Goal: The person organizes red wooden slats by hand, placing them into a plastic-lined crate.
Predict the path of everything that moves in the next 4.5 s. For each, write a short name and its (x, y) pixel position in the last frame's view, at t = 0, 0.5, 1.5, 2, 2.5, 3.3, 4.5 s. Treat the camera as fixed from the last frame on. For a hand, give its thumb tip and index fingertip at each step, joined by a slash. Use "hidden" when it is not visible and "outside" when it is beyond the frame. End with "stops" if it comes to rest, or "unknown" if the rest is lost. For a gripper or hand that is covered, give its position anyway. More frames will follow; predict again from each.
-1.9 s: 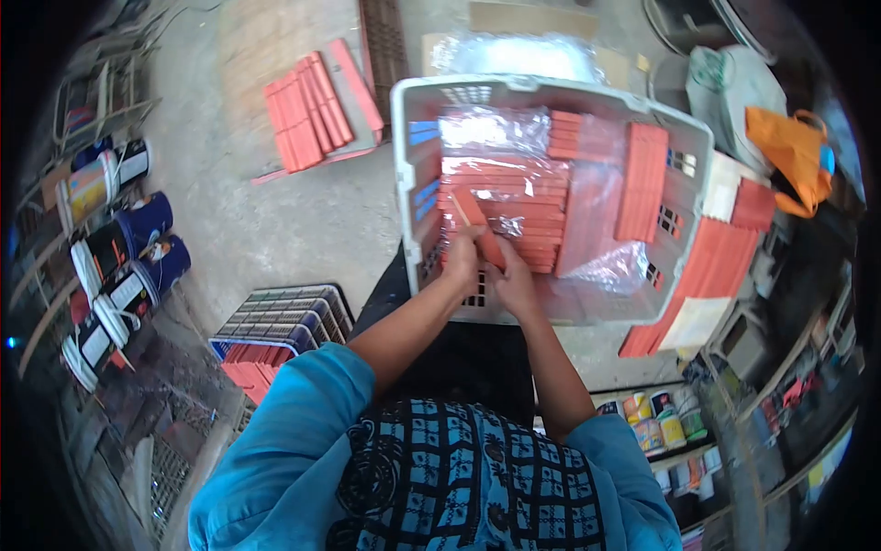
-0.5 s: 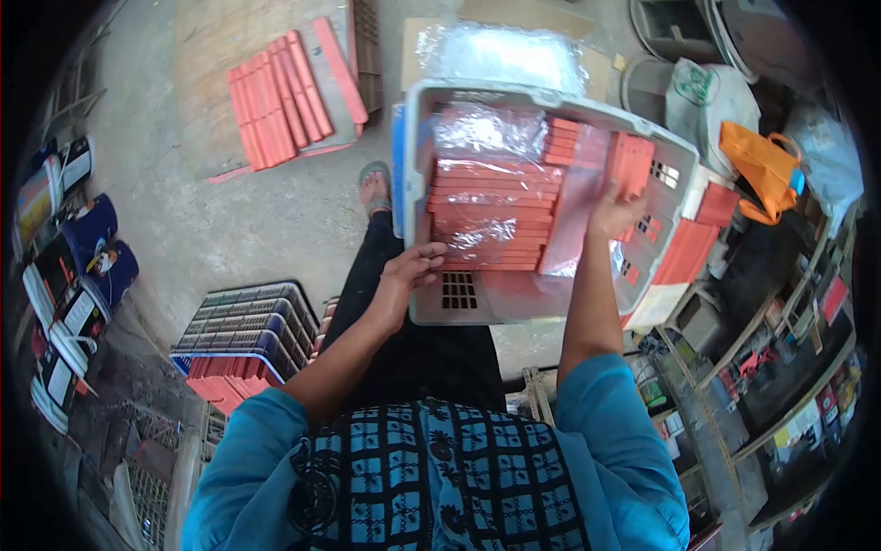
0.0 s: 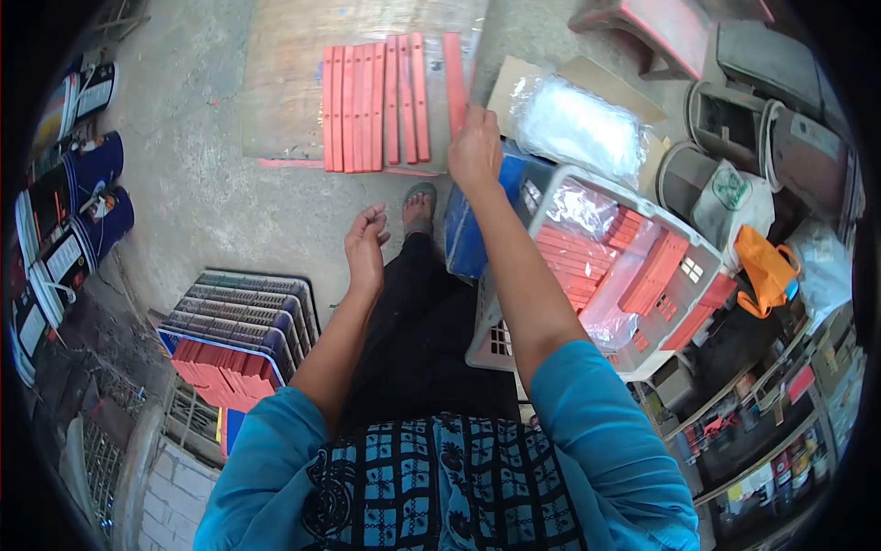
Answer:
large bundle of red wooden slats: (405, 99) (403, 100) (399, 94) (397, 93) (405, 178) (618, 277) (627, 268)
left hand: (378, 222)/(382, 205) (333, 160)/(321, 147) (349, 168)/(341, 151) (378, 137)/(382, 124) (403, 224)/(410, 191) (600, 299)/(603, 289) (588, 293)/(591, 279)
right hand: (460, 128)/(473, 105) (435, 126)/(448, 105) (394, 135)/(420, 82) (386, 137)/(432, 82) (427, 258)/(480, 182) (626, 303)/(651, 294) (615, 291)/(626, 291)

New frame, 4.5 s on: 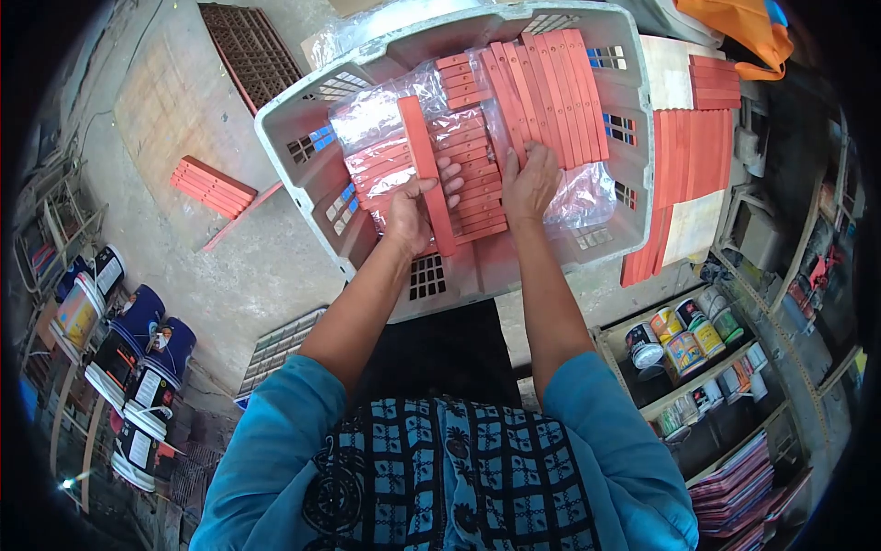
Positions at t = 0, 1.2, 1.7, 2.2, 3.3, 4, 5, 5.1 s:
clear plastic sheet: (390, 175) (390, 175) (390, 175) (404, 186) (413, 230) (413, 244) stops
left hand: (432, 181)/(445, 162) (498, 118)/(495, 109) (499, 123)/(495, 110) (392, 211)/(393, 192) (382, 192)/(362, 158) (384, 169)/(370, 145) (393, 157)/(386, 145) (396, 159)/(389, 147)
right hand: (511, 154)/(527, 143) (562, 177)/(567, 181) (575, 167)/(561, 158) (414, 127)/(421, 96) (396, 160)/(375, 139) (404, 147)/(386, 131) (434, 170)/(420, 144) (442, 180)/(436, 153)

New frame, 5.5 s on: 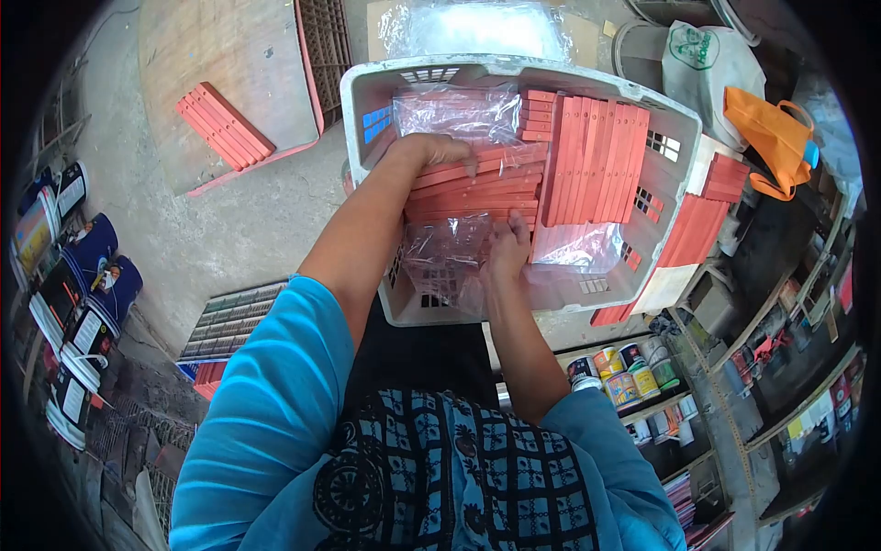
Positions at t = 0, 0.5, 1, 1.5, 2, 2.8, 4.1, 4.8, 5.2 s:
clear plastic sheet: (447, 253) (444, 262) (664, 147) stops
bundle of red wooden slats: (478, 168) (476, 167) (477, 169) (475, 196) (498, 255) (610, 187) stops
red wooden slat: hidden hidden hidden hidden hidden hidden (342, 256) (420, 266) (430, 296)
small bundle of red wooden slats: hidden hidden (482, 215) (482, 215) (482, 215) (482, 215) (464, 246) (451, 328) (424, 389)
left hand: (470, 174)/(462, 165) (483, 158)/(479, 164) (486, 179)/(481, 188) (496, 184)/(486, 203) (478, 258)/(478, 243) (469, 215)/(462, 188) (361, 268)/(378, 237) (424, 303)/(453, 283) (419, 335)/(446, 324)
right hand: (496, 219)/(509, 210) (461, 252)/(471, 231) (516, 253)/(507, 248) (503, 198)/(478, 189) (493, 274)/(509, 247) (597, 228)/(640, 223) (451, 260)/(458, 227) (470, 324)/(483, 284) (474, 350)/(452, 325)

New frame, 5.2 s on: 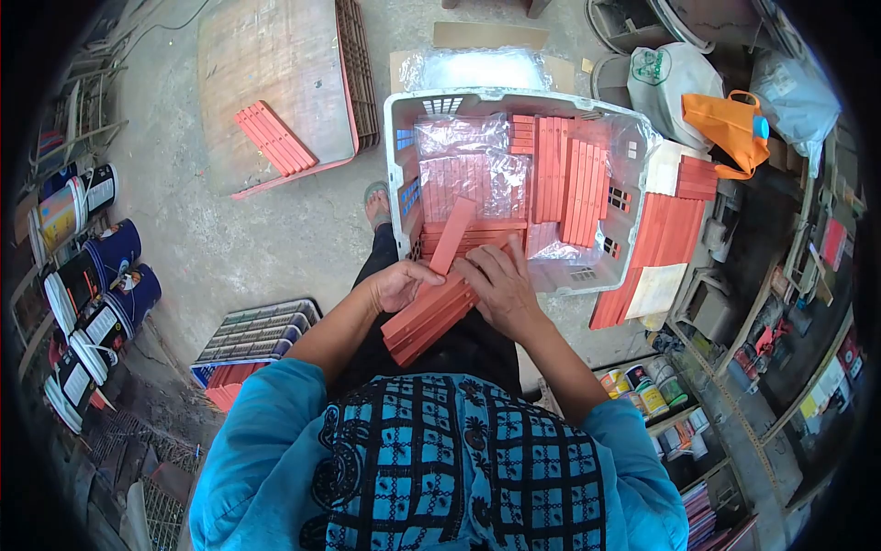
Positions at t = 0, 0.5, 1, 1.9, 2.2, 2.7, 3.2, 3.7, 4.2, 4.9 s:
red wooden slat: (445, 252) (332, 258) (321, 253) (343, 250) (352, 254) (354, 263) (405, 264) (414, 228) (377, 226) (337, 232)
small bundle of red wooden slats: (440, 306) (451, 163) (432, 165) stops
bundle of red wooden slats: (485, 237) (485, 237) (485, 237) (485, 237) (471, 241) (471, 241) (429, 290) (447, 256) (475, 181) (465, 166)
left hand: (436, 280)/(457, 279) (336, 254)/(359, 236) (326, 251)/(346, 235) (349, 246)/(365, 231) (357, 251)/(372, 235) (357, 259)/(374, 246) (389, 259)/(422, 260) (412, 257)/(444, 244) (391, 225)/(393, 198) (346, 234)/(360, 216)
right hand: (479, 291)/(461, 258) (440, 192)/(465, 183) (431, 188)/(446, 165) (454, 235)/(455, 197) (461, 259)/(440, 224) (455, 253)/(433, 223) (432, 329)/(397, 313) (420, 325)/(438, 254) (457, 216)/(491, 173) (462, 174)/(484, 156)

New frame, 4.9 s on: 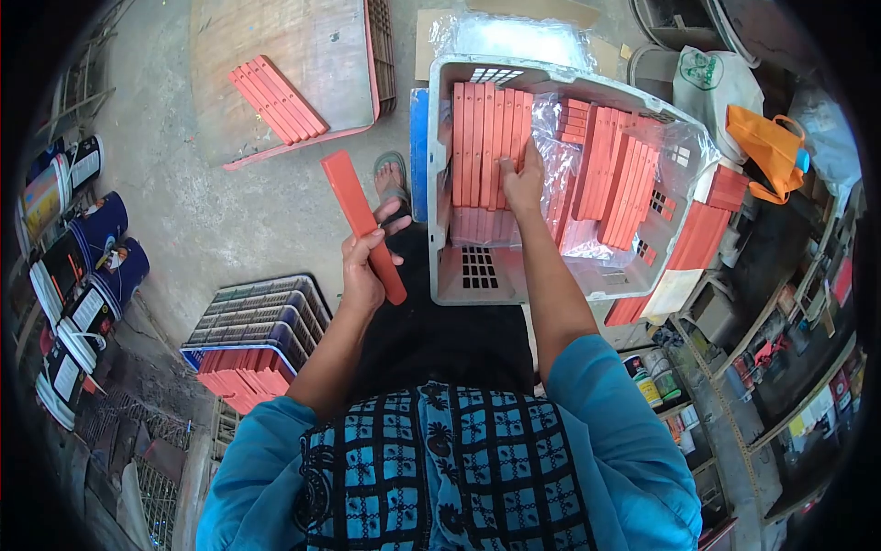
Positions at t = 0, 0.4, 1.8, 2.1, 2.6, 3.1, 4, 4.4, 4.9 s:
bundle of red wooden slats: (629, 194) (629, 194) (629, 194) (629, 194) (632, 183) (626, 196) (518, 171) (539, 154) (536, 156)
red wooden slat: (365, 229) (387, 231) (557, 157) (536, 155) (548, 161) (548, 161) hidden hidden hidden
left hand: (375, 230)/(390, 204) (396, 236)/(413, 211) (491, 184)/(489, 176) (507, 161)/(509, 141) (532, 161)/(548, 130) (595, 213)/(594, 199) (498, 161)/(520, 155) (488, 161)/(517, 156) (489, 164)/(518, 161)
right hand: (506, 158)/(531, 139) (509, 200)/(506, 193) (537, 190)/(559, 173) (529, 178)/(539, 162) (614, 206)/(655, 201) (601, 232)/(651, 214) (537, 200)/(558, 174) (544, 176)/(567, 156) (550, 181)/(561, 153)

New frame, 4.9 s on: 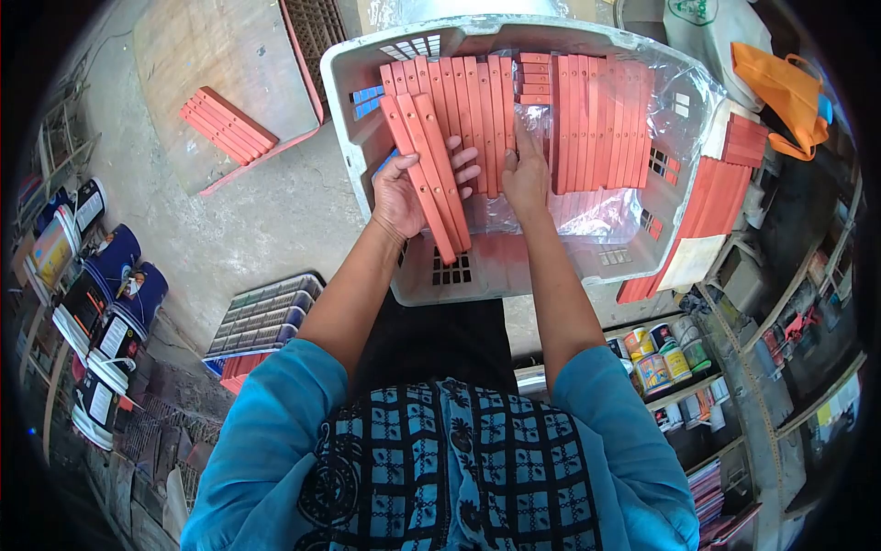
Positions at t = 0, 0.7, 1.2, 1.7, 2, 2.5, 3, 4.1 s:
pair of red wooden slats: (421, 178) (413, 193) (422, 202) (457, 234) (446, 212) (439, 209) (389, 224) (362, 237)
red wooden slat: (445, 171) (436, 187) (446, 197) (481, 236) (536, 163) (521, 146) (510, 192) (479, 201)
left hand: (413, 155)/(459, 140) (400, 169)/(449, 151) (411, 177)/(459, 164) (462, 220)/(489, 198) (448, 197)/(486, 185) (436, 192)/(475, 176) (353, 207)/(419, 181) (327, 227)/(389, 188)
right hand: (514, 154)/(522, 119) (499, 180)/(508, 163) (494, 206)/(505, 181) (470, 250)/(483, 213) (533, 194)/(545, 173) (521, 173)/(532, 146) (519, 215)/(527, 193) (469, 213)/(465, 202)

